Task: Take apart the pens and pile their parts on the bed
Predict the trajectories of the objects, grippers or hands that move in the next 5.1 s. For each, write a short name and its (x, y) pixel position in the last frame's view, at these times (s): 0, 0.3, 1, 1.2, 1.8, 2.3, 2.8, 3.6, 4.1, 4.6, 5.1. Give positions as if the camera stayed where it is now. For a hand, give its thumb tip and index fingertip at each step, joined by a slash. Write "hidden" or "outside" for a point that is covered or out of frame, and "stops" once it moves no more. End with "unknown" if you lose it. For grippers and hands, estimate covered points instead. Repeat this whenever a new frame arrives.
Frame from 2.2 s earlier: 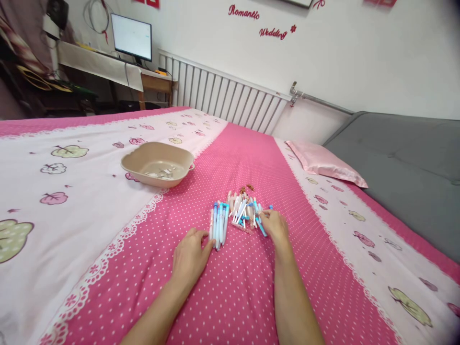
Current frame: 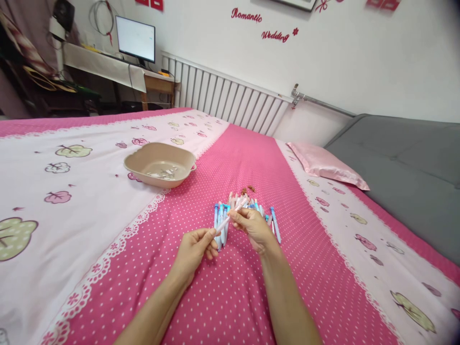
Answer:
pink pen: (226, 221) (227, 218) (225, 216) (224, 217) (225, 217) (223, 219) (224, 219) (217, 224) (214, 224) (213, 222) (214, 226)
left hand: (218, 229)/(219, 243) (218, 230)/(215, 225) (216, 231)/(210, 225) (214, 231)/(214, 232) (214, 229)/(214, 234) (216, 231)/(213, 230) (218, 233)/(213, 226) (208, 224)/(213, 242) (207, 225)/(211, 240) (208, 226)/(211, 236) (216, 229)/(215, 236)
right hand: (231, 212)/(230, 217) (233, 210)/(231, 213) (232, 209)/(229, 210) (230, 210)/(228, 212) (230, 211)/(227, 212) (230, 210)/(227, 211) (231, 210)/(228, 211) (253, 199)/(248, 203) (277, 195)/(275, 200) (256, 205)/(256, 208) (214, 222)/(214, 226)

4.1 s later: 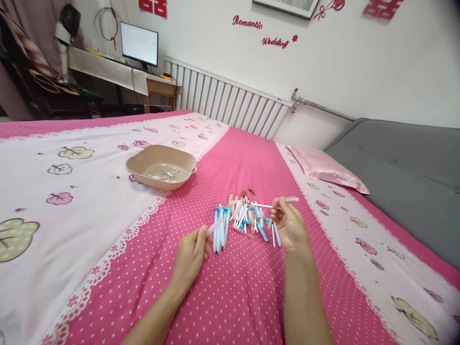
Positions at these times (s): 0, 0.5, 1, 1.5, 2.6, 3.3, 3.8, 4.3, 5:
pink pen: (214, 226) (213, 224) (214, 228) (271, 217) hidden hidden hidden hidden hidden
light blue pen with blue top: (219, 231) (219, 231) (219, 231) (219, 231) (224, 225) (223, 221) (224, 219) (223, 220) (220, 228)
left hand: (207, 228)/(212, 243) (209, 228)/(211, 238) (217, 232)/(216, 239) (219, 244)/(213, 237) (221, 243)/(216, 234) (218, 234)/(211, 226) (209, 228)/(213, 239) (209, 228)/(212, 240) (209, 228)/(213, 244)
right hand: (278, 199)/(276, 203) (256, 208)/(257, 211) (215, 224)/(215, 228) (265, 213)/(265, 221) (230, 212)/(228, 219) (231, 212)/(227, 215) (231, 214)/(229, 210) (238, 210)/(237, 206) (249, 207)/(254, 208)

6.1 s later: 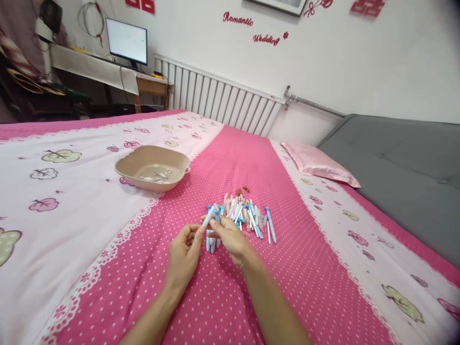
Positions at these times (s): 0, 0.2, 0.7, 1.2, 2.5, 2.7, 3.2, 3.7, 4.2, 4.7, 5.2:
light blue pen with blue top: (208, 219) (208, 220) (265, 218) hidden hidden hidden hidden hidden hidden hidden hidden
light blue pen with blue top: (205, 222) (205, 222) (205, 222) (205, 222) (219, 217) stops
left hand: (206, 230)/(207, 231) (210, 233)/(210, 234) (208, 243)/(203, 243) (208, 236)/(207, 242) (205, 229)/(206, 234) (208, 232)/(205, 232) (209, 233)/(202, 228) (207, 232)/(204, 232) (198, 227)/(206, 245) (207, 233)/(205, 232) (203, 228)/(208, 244)
right hand: (207, 219)/(204, 222) (207, 219)/(200, 223) (266, 214)/(268, 219) (246, 212)/(245, 210) (226, 208)/(224, 213) (227, 207)/(225, 213) (226, 208)/(223, 211) (227, 208)/(223, 210) (226, 209)/(223, 210) (223, 210)/(223, 211) (223, 214)/(223, 211)

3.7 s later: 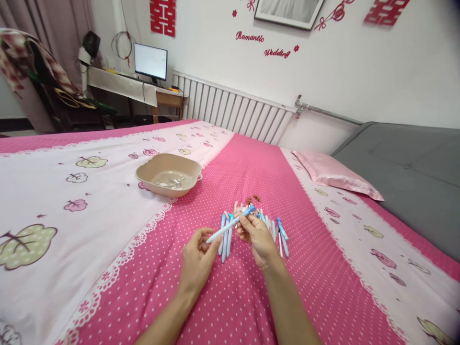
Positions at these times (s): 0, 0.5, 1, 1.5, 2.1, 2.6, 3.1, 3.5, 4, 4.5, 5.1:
light blue pen with blue top: (229, 225) (230, 225) (230, 226) (232, 226) (235, 223) (232, 225) (232, 229) (226, 234) (222, 232) (217, 225) (224, 229)
left hand: (219, 239)/(216, 238) (211, 233)/(217, 252) (219, 239)/(216, 238) (215, 235)/(220, 251) (218, 237)/(220, 246) (221, 241)/(218, 239) (222, 240)/(222, 245) (215, 235)/(219, 251) (211, 233)/(215, 248) (210, 233)/(211, 243) (218, 235)/(220, 237)
right hand: (240, 216)/(235, 218) (239, 217)/(235, 218) (236, 218)/(235, 218) (235, 222)/(235, 218) (240, 221)/(241, 211) (240, 220)/(240, 211) (235, 223)/(236, 218) (246, 215)/(245, 214) (264, 212)/(261, 216) (275, 220)/(273, 225) (227, 219)/(220, 226)

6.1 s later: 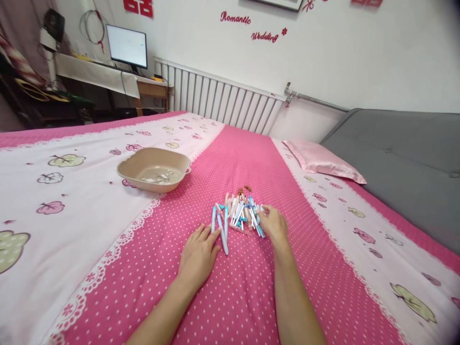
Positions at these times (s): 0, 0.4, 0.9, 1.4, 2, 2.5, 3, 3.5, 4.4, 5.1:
light blue pen with teal top: (213, 219) (208, 216) (220, 218) (223, 217) (220, 217) (217, 218) (218, 227) (212, 222) hidden hidden
lavender pen: (222, 234) (222, 234) (222, 234) (222, 234) (222, 234) (222, 234) (222, 234) (222, 234) (222, 234) (212, 233)
left hand: (218, 244)/(220, 229) (205, 234)/(210, 225) (214, 233)/(208, 229) (213, 231)/(213, 231) (217, 233)/(210, 225) (201, 224)/(208, 243) (207, 225)/(211, 245) (206, 226)/(210, 239) (224, 253)/(227, 238) (207, 250)/(212, 235)
right hand: (259, 209)/(261, 206) (231, 211)/(230, 211) (222, 211)/(222, 218) (225, 210)/(224, 217) (225, 211)/(220, 211) (230, 207)/(225, 207) (260, 197)/(257, 197) (253, 204)/(253, 209) (245, 213)/(247, 223) (234, 216)/(234, 222)

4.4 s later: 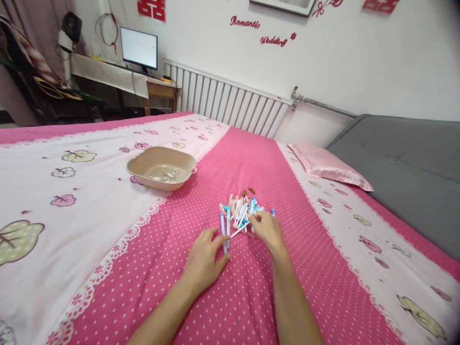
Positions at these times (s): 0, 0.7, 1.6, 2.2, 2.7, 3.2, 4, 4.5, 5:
lavender pen: (224, 232) (218, 231) (224, 221) (226, 219) (228, 217) (225, 218) (215, 225) (215, 222) (225, 220)
left hand: (228, 253)/(230, 238) (211, 249)/(216, 234) (218, 234)/(213, 231) (208, 223)/(215, 243) (212, 228)/(215, 241) (215, 229)/(215, 235) (207, 225)/(210, 241) (207, 227)/(211, 237) (212, 227)/(213, 237)
right hand: (250, 214)/(251, 225) (239, 217)/(238, 223) (230, 211)/(230, 219) (233, 211)/(230, 214) (231, 211)/(230, 215) (232, 210)/(229, 214) (268, 196)/(268, 202) (246, 208)/(249, 221) (225, 222)/(224, 222)

